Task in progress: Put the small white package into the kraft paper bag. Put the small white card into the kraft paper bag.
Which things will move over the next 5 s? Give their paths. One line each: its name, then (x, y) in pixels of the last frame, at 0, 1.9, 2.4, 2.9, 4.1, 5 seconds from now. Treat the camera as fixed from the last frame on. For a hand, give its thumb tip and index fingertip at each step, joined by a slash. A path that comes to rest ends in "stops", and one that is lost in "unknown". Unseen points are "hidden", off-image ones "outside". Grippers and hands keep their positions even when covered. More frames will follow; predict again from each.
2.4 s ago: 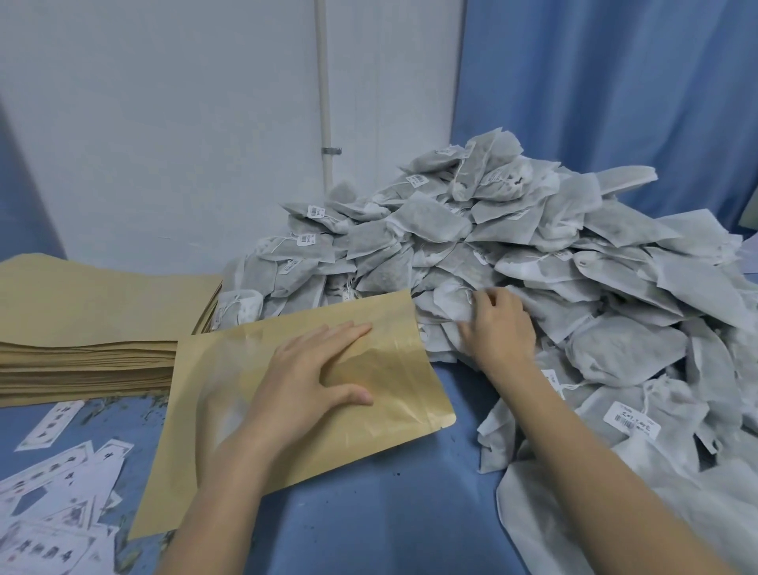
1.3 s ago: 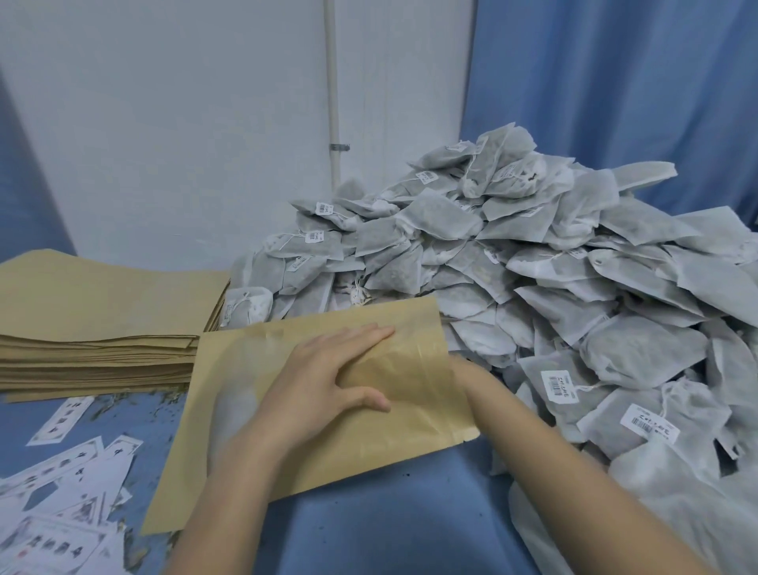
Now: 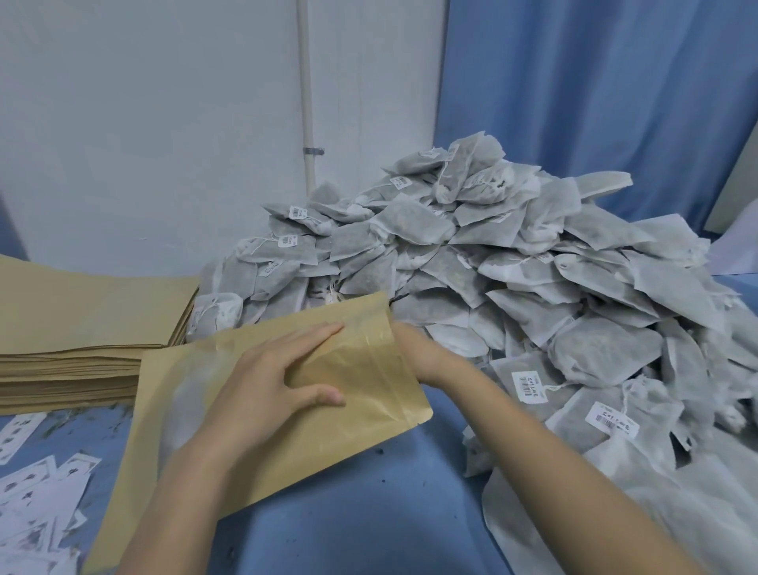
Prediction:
kraft paper bag: (261, 415) (282, 403) outside outside outside outside
left hand: (346, 407)/(346, 325) (367, 428)/(374, 305) outside outside outside outside

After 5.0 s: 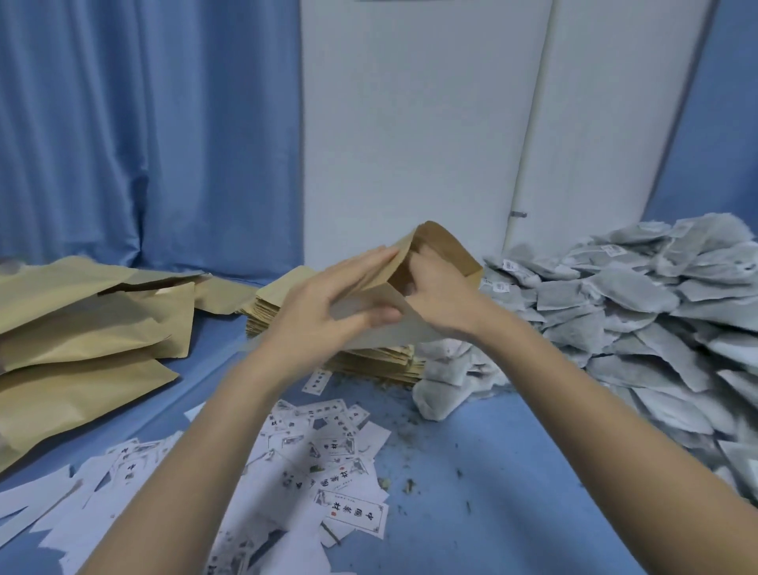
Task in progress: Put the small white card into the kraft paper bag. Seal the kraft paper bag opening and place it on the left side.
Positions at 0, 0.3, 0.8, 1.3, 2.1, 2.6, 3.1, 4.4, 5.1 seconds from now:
kraft paper bag: (373, 306) (467, 297) (642, 352) (592, 362) (569, 381) (573, 381) (576, 383) (592, 376) (605, 380)
left hand: (409, 316)/(406, 248) (410, 203)/(417, 229) (488, 215)/(504, 236) (473, 245)/(480, 261) (476, 260)/(481, 278) (454, 251)/(468, 268) (460, 249)/(444, 272) (465, 251)/(463, 286) (511, 357)/(487, 332)
right hand: (360, 293)/(372, 262) (494, 183)/(533, 251) (588, 282)/(597, 302) (584, 283)/(601, 276) (475, 276)/(500, 275) (475, 261)/(512, 265) (502, 268)/(552, 273) (453, 248)/(509, 260) (620, 214)/(621, 268)

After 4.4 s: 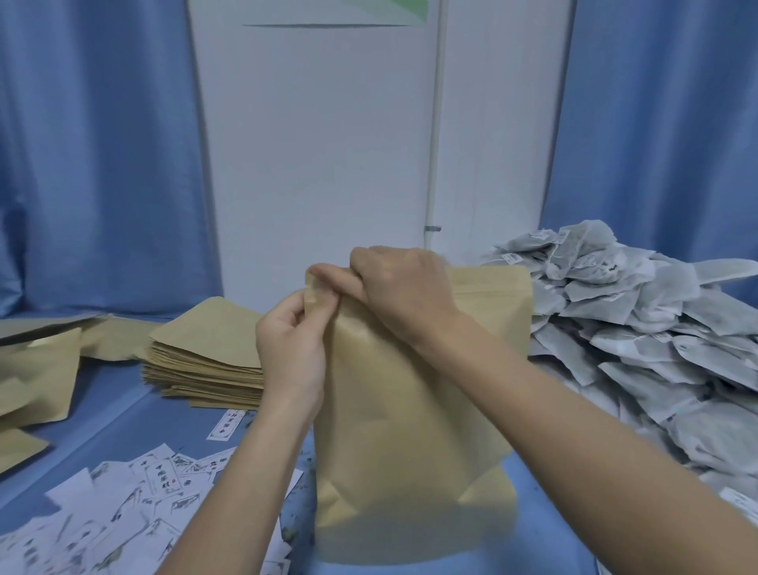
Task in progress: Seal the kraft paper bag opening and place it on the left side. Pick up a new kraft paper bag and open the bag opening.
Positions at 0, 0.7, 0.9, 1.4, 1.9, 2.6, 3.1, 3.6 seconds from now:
kraft paper bag: (417, 413) (420, 418) (402, 406) (279, 330) outside stops
kraft paper bag: (216, 332) (216, 332) (216, 332) (216, 332) (209, 336) (204, 345) (249, 298) (295, 411)
left hand: (332, 281)/(336, 316) (384, 387)/(369, 360) (360, 391)/(346, 371) (223, 350)/(254, 334) (161, 363)/(181, 374) (241, 361)/(252, 367) (224, 384)/(234, 304) (307, 503)/(293, 404)
right hand: (319, 279)/(372, 288) (475, 235)/(488, 284) (479, 335)/(466, 339) (343, 330)/(337, 327) (179, 347)/(187, 359) (276, 395)/(258, 377) (313, 338)/(290, 348) (375, 383)/(374, 390)

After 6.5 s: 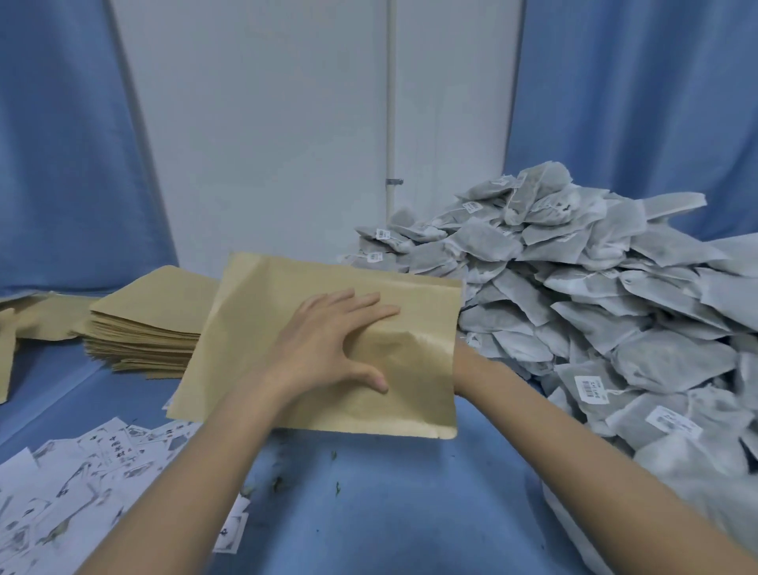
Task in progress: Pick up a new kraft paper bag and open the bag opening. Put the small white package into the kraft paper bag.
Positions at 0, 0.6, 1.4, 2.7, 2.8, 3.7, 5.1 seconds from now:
kraft paper bag: (326, 350) (392, 392) (382, 392) (384, 376) (384, 375) (396, 379) (359, 375)
left hand: (393, 387)/(402, 300) (454, 417)/(449, 336) (446, 417)/(441, 337) (451, 396)/(438, 319) (451, 395)/(436, 319) (456, 404)/(448, 332) (425, 387)/(412, 321)
right hand: (426, 332)/(425, 351) (591, 353)/(590, 360) (535, 415)/(517, 390) (509, 349)/(510, 338) (515, 366)/(526, 344) (448, 378)/(432, 381) (426, 346)/(431, 350)

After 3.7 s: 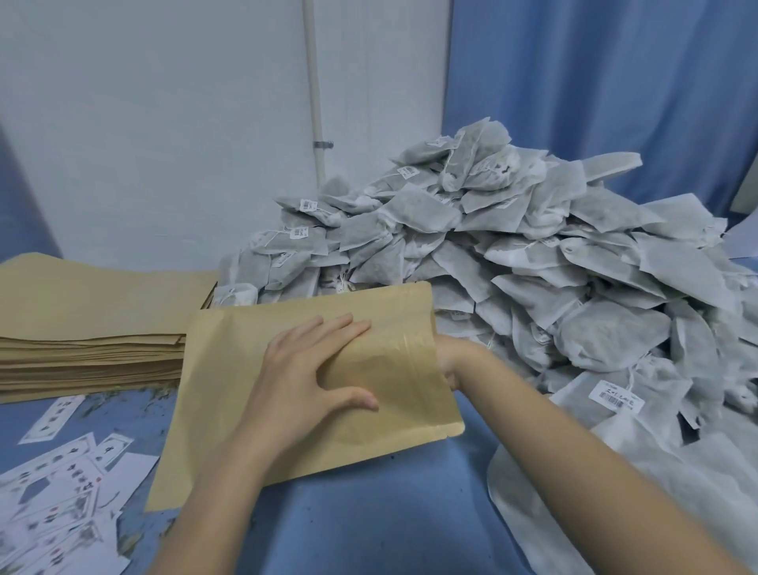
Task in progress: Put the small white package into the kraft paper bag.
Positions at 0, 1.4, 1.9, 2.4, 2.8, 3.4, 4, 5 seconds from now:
kraft paper bag: (310, 385) (265, 384) (259, 389) (277, 393) (275, 368) outside outside outside
small white package: hidden (436, 316) (416, 327) (406, 302) hidden hidden hidden hidden
small white card: hidden hidden hidden hidden hidden hidden (102, 478) (76, 466)
left hand: (384, 408)/(374, 320) (348, 390)/(333, 309) (342, 389)/(322, 309) (363, 400)/(347, 310) (368, 392)/(373, 303) outside outside outside
right hand: (381, 371)/(364, 374) (355, 335)/(359, 341) (438, 306)/(426, 293) (386, 327)/(386, 318) (325, 333)/(357, 308) unknown

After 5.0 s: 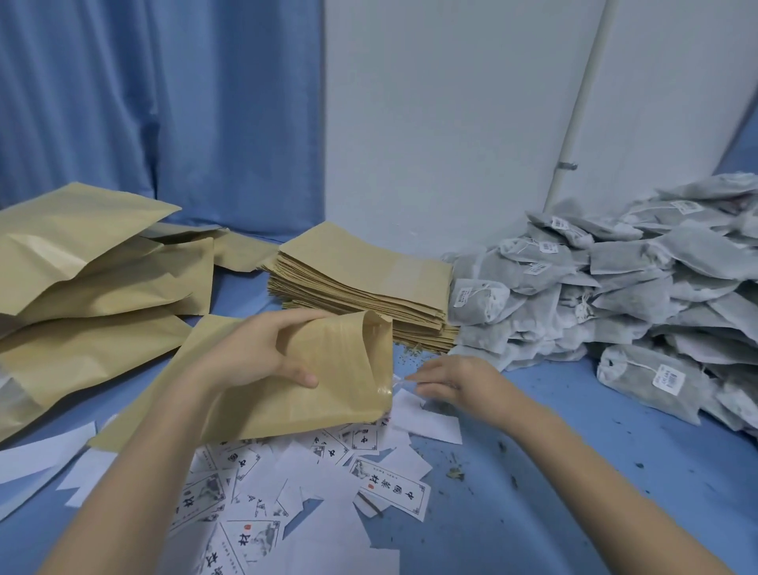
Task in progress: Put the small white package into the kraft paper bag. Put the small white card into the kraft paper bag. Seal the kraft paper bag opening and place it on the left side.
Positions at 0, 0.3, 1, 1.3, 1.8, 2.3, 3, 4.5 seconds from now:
kraft paper bag: (261, 377) (321, 371) (511, 252) (548, 297) (609, 362) (631, 374) (632, 372) (657, 367)
left hand: (319, 385)/(341, 319) (350, 376)/(369, 301) (540, 202)/(550, 166) (502, 140)/(517, 171) (533, 198)/(553, 210) (558, 216)/(559, 229) (610, 213)/(586, 217) (597, 219)/(577, 247)
right hand: (412, 387)/(407, 387) (395, 357)/(383, 357) (493, 209)/(484, 223) (720, 84)/(732, 202) (660, 235)/(667, 195) (591, 236)/(627, 230) (577, 224)/(626, 223) (557, 186)/(599, 217)

